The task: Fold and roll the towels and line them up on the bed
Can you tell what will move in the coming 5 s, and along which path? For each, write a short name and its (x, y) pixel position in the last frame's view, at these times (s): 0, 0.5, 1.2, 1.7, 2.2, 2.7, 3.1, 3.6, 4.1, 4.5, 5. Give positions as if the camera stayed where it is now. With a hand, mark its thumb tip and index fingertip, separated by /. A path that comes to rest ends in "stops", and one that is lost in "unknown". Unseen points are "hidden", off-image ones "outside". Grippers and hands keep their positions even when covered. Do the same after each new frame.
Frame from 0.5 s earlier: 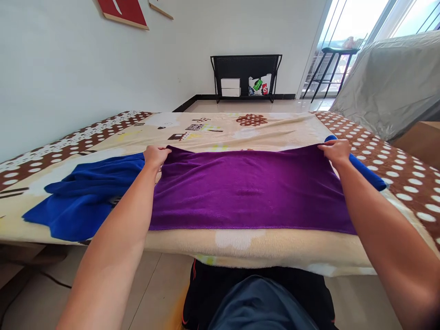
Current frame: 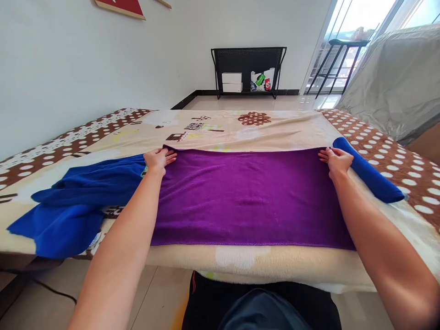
left hand: (168, 150)/(169, 149) (215, 158)/(216, 152) (218, 160)/(216, 154) (197, 159)/(196, 152) (232, 161)/(230, 154) (185, 162)/(182, 157) (188, 172)/(187, 164) (163, 210)/(158, 196) (130, 240)/(127, 226) (130, 245)/(129, 249) (123, 244)/(123, 250)
right hand: (323, 147)/(324, 147) (287, 156)/(289, 150) (290, 160)/(291, 155) (303, 156)/(308, 152) (267, 161)/(266, 155) (312, 160)/(313, 155) (313, 170)/(313, 163) (340, 211)/(340, 195) (389, 247)/(385, 227) (401, 250)/(405, 254) (406, 248)/(405, 257)

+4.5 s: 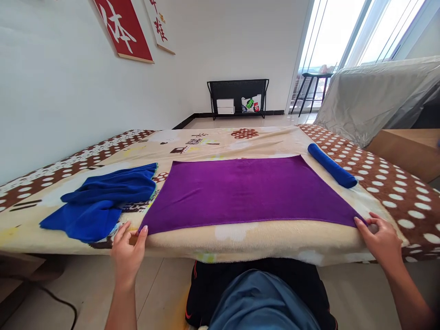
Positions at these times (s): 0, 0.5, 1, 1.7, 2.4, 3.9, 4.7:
purple towel: (243, 190) (243, 189) (242, 190) (244, 189) (243, 190) (243, 191) (241, 198)
left hand: (146, 229)/(144, 235) (140, 229)/(139, 236) (157, 217)/(147, 202) (247, 206)/(248, 193) (195, 202)/(189, 192) (218, 176)/(214, 169) (187, 168)/(185, 163)
right hand: (359, 220)/(365, 225) (365, 220)/(368, 230) (354, 213)/(354, 205) (249, 204)/(250, 191) (299, 199)/(303, 189) (266, 174)/(269, 167) (293, 161)/(291, 158)

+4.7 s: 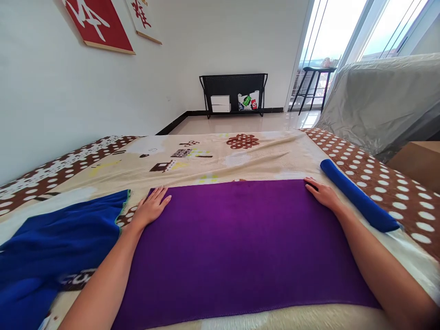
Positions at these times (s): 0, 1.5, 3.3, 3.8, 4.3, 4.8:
purple towel: (241, 238) (240, 238) (242, 237) (240, 236) (258, 231) (250, 210)
left hand: (170, 197)/(168, 188) (122, 279)/(125, 253) (245, 182)/(242, 177) (244, 180)/(241, 175) (234, 154)/(231, 154) (156, 114)/(151, 120)
right hand: (306, 186)/(302, 179) (348, 249)/(345, 228) unknown

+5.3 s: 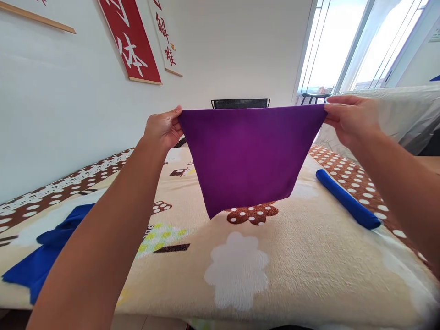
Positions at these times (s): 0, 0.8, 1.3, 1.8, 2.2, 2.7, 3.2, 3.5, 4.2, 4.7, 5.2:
purple towel: (250, 158) (249, 161) (250, 158) (248, 158) (242, 158) (248, 158) (246, 161) (247, 161) (254, 211) (257, 229) (256, 229)
left hand: (182, 108)/(181, 110) (184, 114)/(182, 113) (184, 120)/(180, 116) (175, 113)/(171, 108) (172, 111)/(167, 104) (180, 127)/(175, 119) (184, 116)/(177, 117) (193, 122)/(191, 122) (197, 241)/(194, 246) (197, 281)/(193, 288) (247, 199)/(247, 191)
right hand: (323, 107)/(330, 101) (309, 114)/(309, 113) (315, 107)/(312, 104) (311, 110)/(311, 103) (310, 111)/(306, 108) (313, 111)/(310, 117) (310, 115)/(309, 122) (303, 114)/(301, 123) (321, 233)/(319, 236) (330, 270)/(331, 277) (244, 201)/(245, 193)

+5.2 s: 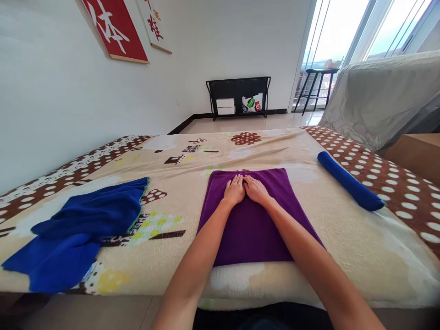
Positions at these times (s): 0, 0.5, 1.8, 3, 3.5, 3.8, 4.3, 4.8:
left hand: (243, 185)/(243, 176) (218, 180)/(216, 173) (222, 177)/(223, 169) (242, 243)/(252, 221) (242, 251)/(246, 227) (203, 266)/(215, 245) (184, 264)/(195, 257) (181, 274)/(189, 270)
right hand: (240, 187)/(241, 179) (277, 176)/(278, 170) (278, 175)/(278, 169) (264, 242)/(254, 224) (271, 247)/(265, 225) (312, 264)/(300, 241) (331, 261)/(320, 251) (341, 267)/(331, 260)

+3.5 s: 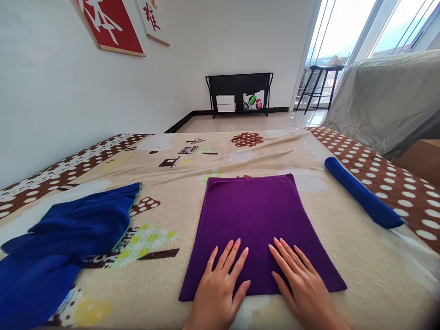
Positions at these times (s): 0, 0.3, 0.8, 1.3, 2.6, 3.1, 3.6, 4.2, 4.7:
purple towel: (257, 227) (258, 228) (256, 230) (258, 240) (259, 250) (261, 253) (261, 253) (261, 258) (261, 259)
left hand: (244, 279)/(249, 250) (199, 296)/(213, 272) (176, 296)/(189, 288) (172, 310)/(181, 304) (172, 312)/(185, 305) (190, 308)/(189, 308) (182, 313)/(195, 303) (202, 316)/(200, 309) (199, 318)/(202, 307)
right hand: (277, 273)/(270, 247) (324, 295)/(311, 267) (347, 292)/(334, 279) (361, 304)/(348, 293) (354, 302)/(349, 293) (343, 304)/(348, 297) (343, 299)/(346, 293) (316, 317)/(318, 305) outside/(250, 329)

